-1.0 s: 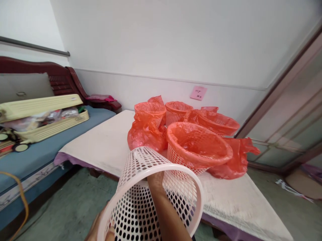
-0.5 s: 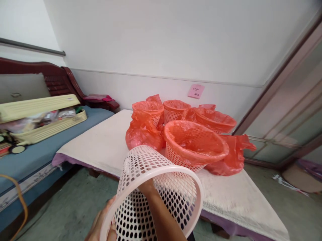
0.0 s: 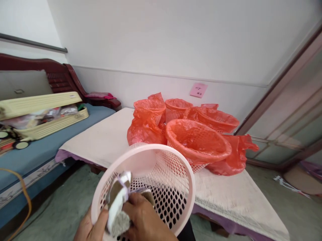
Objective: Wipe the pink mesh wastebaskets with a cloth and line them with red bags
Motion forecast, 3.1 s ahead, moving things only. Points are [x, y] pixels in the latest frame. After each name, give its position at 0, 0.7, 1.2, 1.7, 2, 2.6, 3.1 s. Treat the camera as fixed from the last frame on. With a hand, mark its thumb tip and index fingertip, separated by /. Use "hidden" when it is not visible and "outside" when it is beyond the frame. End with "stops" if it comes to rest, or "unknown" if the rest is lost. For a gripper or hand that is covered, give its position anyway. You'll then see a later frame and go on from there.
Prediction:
unlined pink mesh wastebasket: [146, 191] [141, 201] [138, 199] [141, 198] [142, 198] [139, 199] [141, 190]
grey and white cleaning cloth: [121, 204] [113, 216] [133, 200] [122, 210] [124, 218] [122, 211] [117, 203]
left hand: [108, 202]/[109, 197] [104, 196]/[100, 188] [106, 200]/[102, 196] [111, 203]/[108, 194] [110, 200]/[108, 193] [105, 182]/[103, 179] [102, 189]/[99, 183]
right hand: [123, 222]/[115, 214] [112, 238]/[107, 217] [139, 178]/[134, 178] [122, 196]/[118, 184] [128, 203]/[121, 196] [122, 239]/[122, 227] outside/[110, 211]

